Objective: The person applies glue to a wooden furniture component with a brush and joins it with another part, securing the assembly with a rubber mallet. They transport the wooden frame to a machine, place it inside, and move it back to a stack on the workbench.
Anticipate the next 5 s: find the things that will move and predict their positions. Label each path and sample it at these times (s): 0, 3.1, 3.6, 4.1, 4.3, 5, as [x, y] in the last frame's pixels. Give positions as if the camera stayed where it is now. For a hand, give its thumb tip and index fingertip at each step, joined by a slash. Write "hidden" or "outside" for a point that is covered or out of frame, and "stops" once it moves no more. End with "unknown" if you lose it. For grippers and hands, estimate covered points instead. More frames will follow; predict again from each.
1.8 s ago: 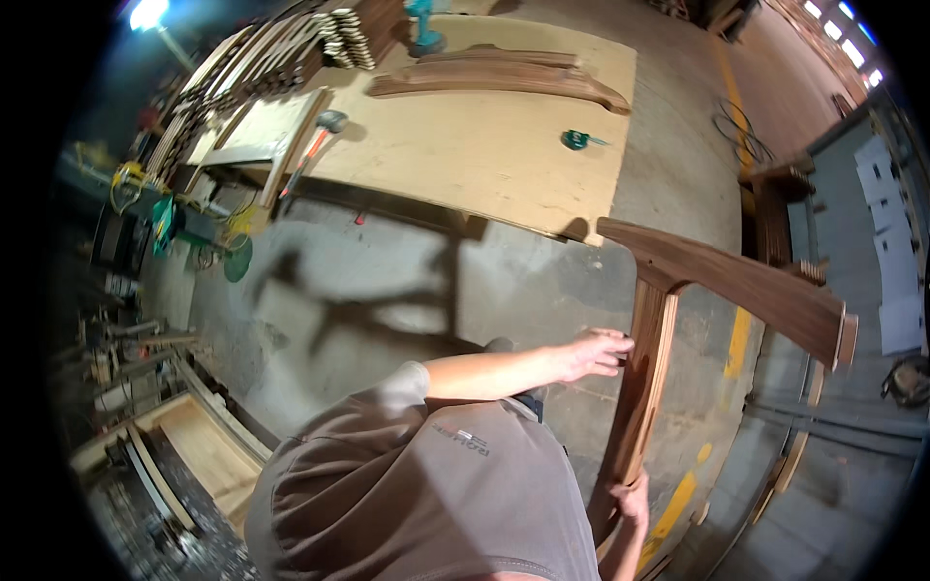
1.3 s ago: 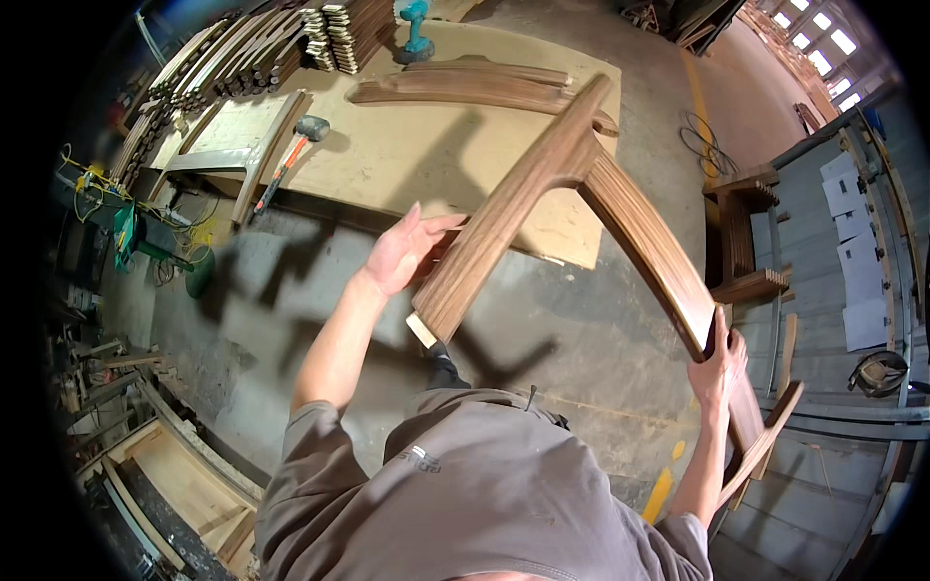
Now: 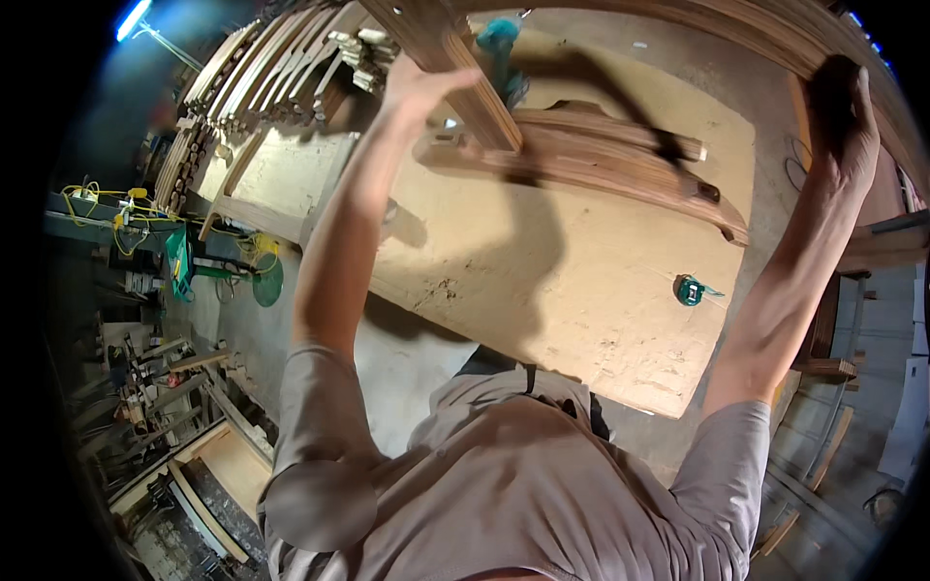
H-shaped dark wooden frame: [697, 15] [439, 119] [800, 116] [770, 97] [771, 87] [739, 150]
left hand: [474, 77]/[457, 55] [439, 105]/[424, 84] [424, 111]/[406, 95] [425, 113]/[406, 99] [423, 114]/[417, 107] [398, 118]/[402, 112]

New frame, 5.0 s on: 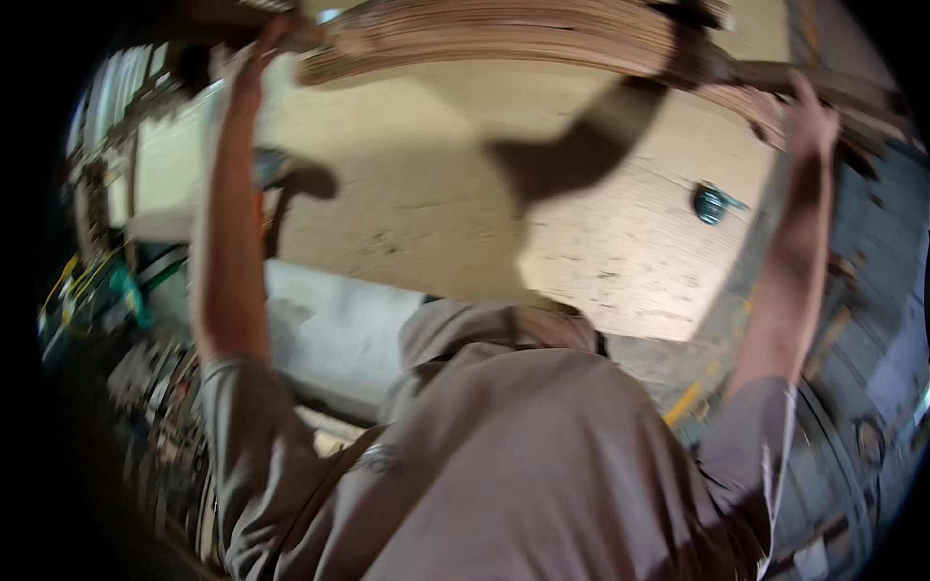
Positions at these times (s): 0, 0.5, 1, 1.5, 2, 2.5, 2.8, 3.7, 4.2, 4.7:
H-shaped dark wooden frame: [828, 84] [867, 119] hidden hidden hidden hidden hidden [868, 397] [778, 531] [759, 497]
left hand: [276, 21]/[285, 9] [315, 17]/[286, 12] [310, 27]/[279, 20] [298, 27]/[278, 20] [281, 29]/[261, 20] [222, 26]/[222, 19] [295, 26]/[277, 6] [631, 326]/[643, 278] [641, 461]/[647, 447] [796, 502]/[808, 479]
right hand: [805, 90]/[816, 91] [808, 95]/[825, 100] [759, 100]/[768, 96] [770, 102]/[780, 96] [787, 108]/[807, 100] [791, 142]/[802, 128] [828, 261]/[829, 254] [791, 543]/[807, 516] [766, 536]/[791, 515] [726, 495]/[744, 476]

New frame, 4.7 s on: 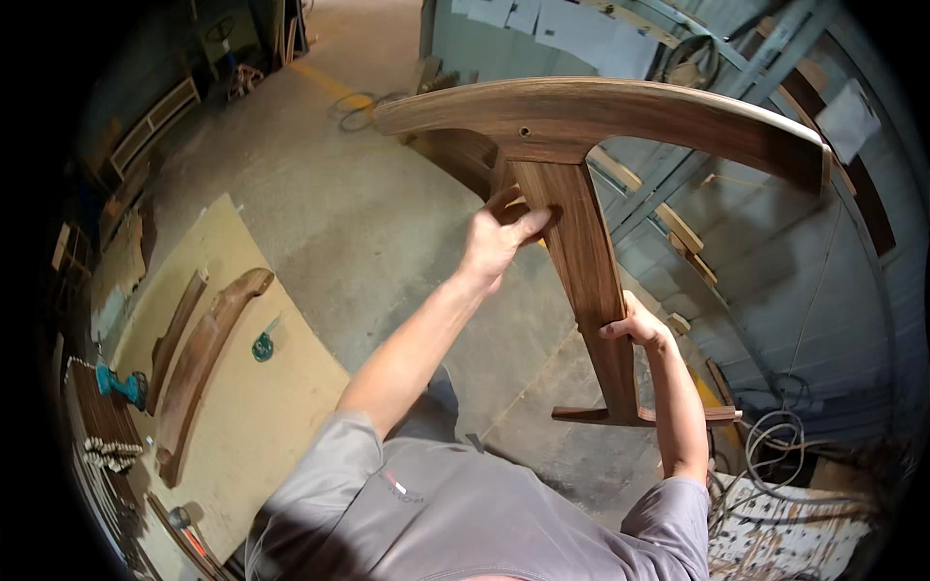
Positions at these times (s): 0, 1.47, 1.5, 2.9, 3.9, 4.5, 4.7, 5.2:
H-shaped dark wooden frame: [589, 276] [496, 158] [493, 157] [466, 173] [464, 173] [464, 174] [453, 171] [449, 169]
left hand: [540, 208]/[529, 190] [393, 135]/[414, 140] [390, 136]/[410, 139] [394, 209]/[395, 217] [399, 210]/[401, 217] stops
right hand: [604, 332]/[588, 300] [516, 187]/[510, 173] [512, 185]/[506, 171] [455, 170]/[466, 168] [455, 173]/[465, 168] [456, 176]/[465, 170] [452, 172]/[463, 167] [462, 170]/[465, 170]

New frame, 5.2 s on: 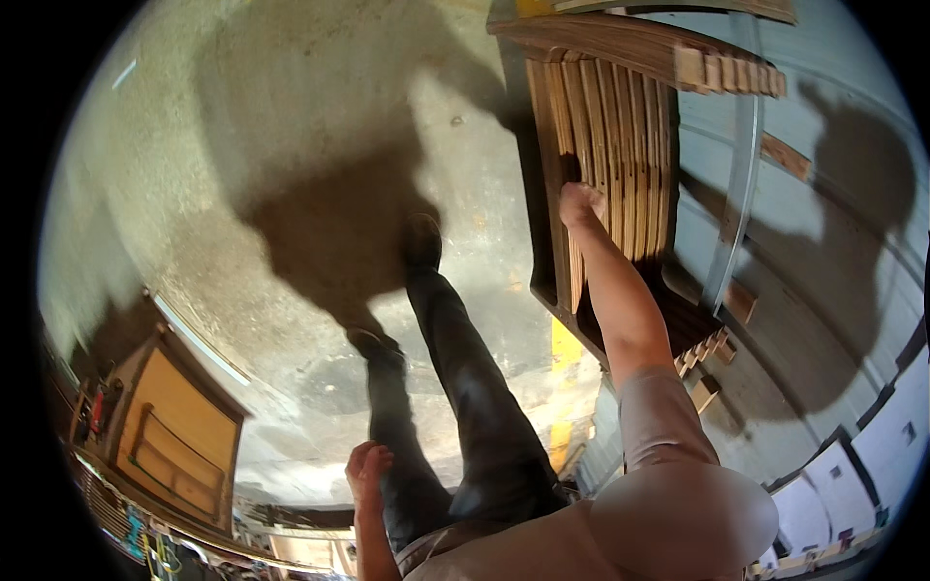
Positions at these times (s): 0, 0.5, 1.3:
left hand: [374, 445]/[374, 438] [360, 464]/[365, 456] [452, 506]/[448, 501]
right hand: [575, 200]/[579, 206] [548, 340]/[558, 338] [474, 428]/[483, 421]

